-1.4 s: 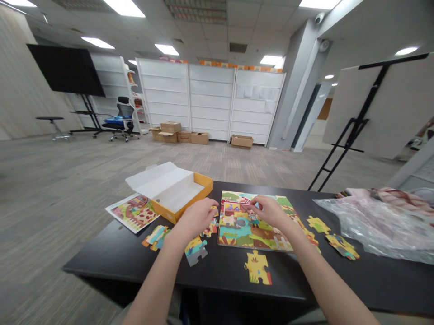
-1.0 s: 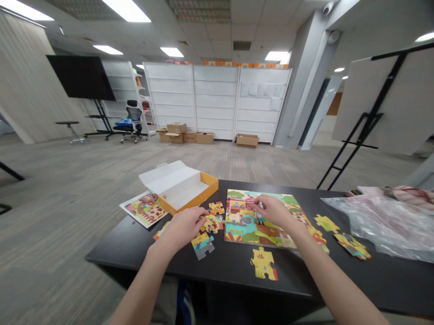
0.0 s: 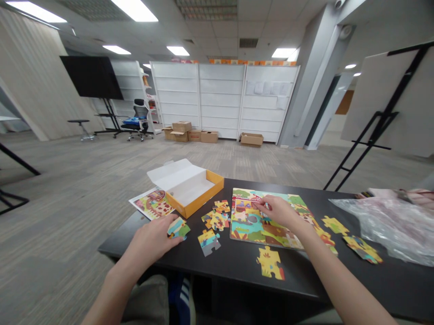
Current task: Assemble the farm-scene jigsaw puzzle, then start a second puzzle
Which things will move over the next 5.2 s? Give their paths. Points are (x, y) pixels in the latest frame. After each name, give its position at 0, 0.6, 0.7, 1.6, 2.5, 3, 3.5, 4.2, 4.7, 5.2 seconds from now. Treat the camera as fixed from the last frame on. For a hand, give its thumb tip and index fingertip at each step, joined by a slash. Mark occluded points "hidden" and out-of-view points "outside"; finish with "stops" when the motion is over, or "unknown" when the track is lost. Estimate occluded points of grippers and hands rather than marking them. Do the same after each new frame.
blue-green jigsaw piece: (178, 227) (218, 218) (224, 217) (262, 197) (287, 193) stops
left hand: (178, 235)/(177, 222) (214, 214)/(214, 206) (221, 212)/(220, 205) (251, 198)/(252, 195) (260, 215)/(263, 210) (258, 213)/(261, 208) (255, 213)/(259, 209) (255, 215)/(258, 210) (255, 214)/(258, 210) (246, 206)/(247, 204)
right hand: (258, 204)/(261, 210) (258, 202)/(261, 207) (258, 203)/(259, 207) (269, 192)/(266, 193) (290, 196)/(288, 188) (289, 200)/(287, 191) (287, 201)/(282, 196) (291, 201)/(283, 197) (292, 200)/(284, 195) (299, 193)/(295, 190)

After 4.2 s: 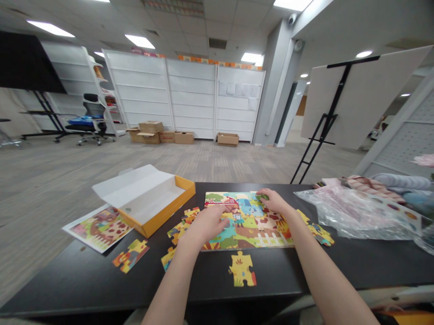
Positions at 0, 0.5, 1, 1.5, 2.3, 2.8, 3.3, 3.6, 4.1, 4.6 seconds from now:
yellow patterned jigsaw piece: (192, 214) (192, 214) (192, 214) (192, 214) (196, 215) (198, 212) (198, 213) (208, 206) (230, 202) (226, 207)
left hand: (227, 221)/(230, 215) (227, 220)/(230, 215) (217, 213)/(219, 209) (179, 216)/(183, 213) (196, 219)/(196, 211) (198, 219)/(199, 207) (198, 217)/(197, 208) (209, 213)/(209, 200) (224, 213)/(228, 196) (223, 227)/(219, 222)
right hand: (262, 199)/(256, 196) (264, 198)/(257, 194) (269, 190)/(265, 188) (263, 190)/(260, 188) (257, 195)/(254, 195) (256, 195)/(253, 195) (257, 194)/(254, 194) (255, 194)/(251, 194) (232, 204)/(233, 197) (229, 208)/(228, 200)

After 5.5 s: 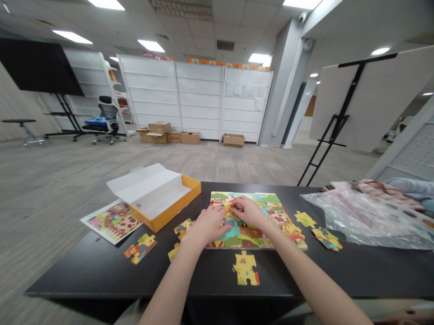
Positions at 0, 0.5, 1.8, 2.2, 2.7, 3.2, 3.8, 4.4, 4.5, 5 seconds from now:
orange, yellow and gray jigsaw piece: (140, 248) (140, 248) (140, 248) (140, 248) (140, 249) (140, 250) (180, 241) (262, 241) (261, 232) (266, 238)
left hand: (230, 226)/(228, 215) (233, 225)/(230, 215) (232, 225)/(229, 216) (220, 223)/(220, 220) (163, 237)/(169, 234) (136, 249)/(134, 248) (178, 254)/(186, 230) (263, 249)/(267, 233) (261, 241)/(265, 225) (266, 247)/(268, 228)
right hand: (233, 209)/(232, 209) (234, 211)/(233, 210) (235, 210)/(234, 211) (235, 207)/(233, 206) (283, 233)/(279, 231) (289, 236)/(287, 232) (295, 235)/(292, 233) (276, 248)/(275, 246) (290, 239)/(289, 237) (295, 238)/(299, 230)

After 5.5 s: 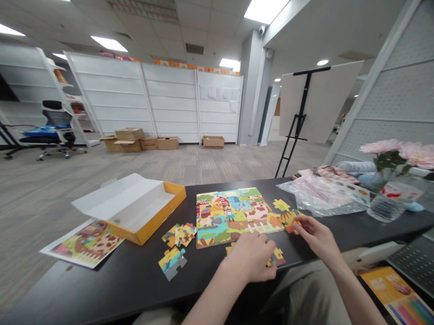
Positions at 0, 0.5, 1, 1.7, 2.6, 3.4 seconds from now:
yellow and red-orange jigsaw piece: (291, 223) (303, 234) (305, 241) (305, 241) hidden hidden
right hand: (293, 225)/(294, 222) (307, 233)/(307, 235) (275, 222)/(267, 212) (278, 219)/(285, 224) (277, 229)/(271, 222) (279, 229)/(271, 220)

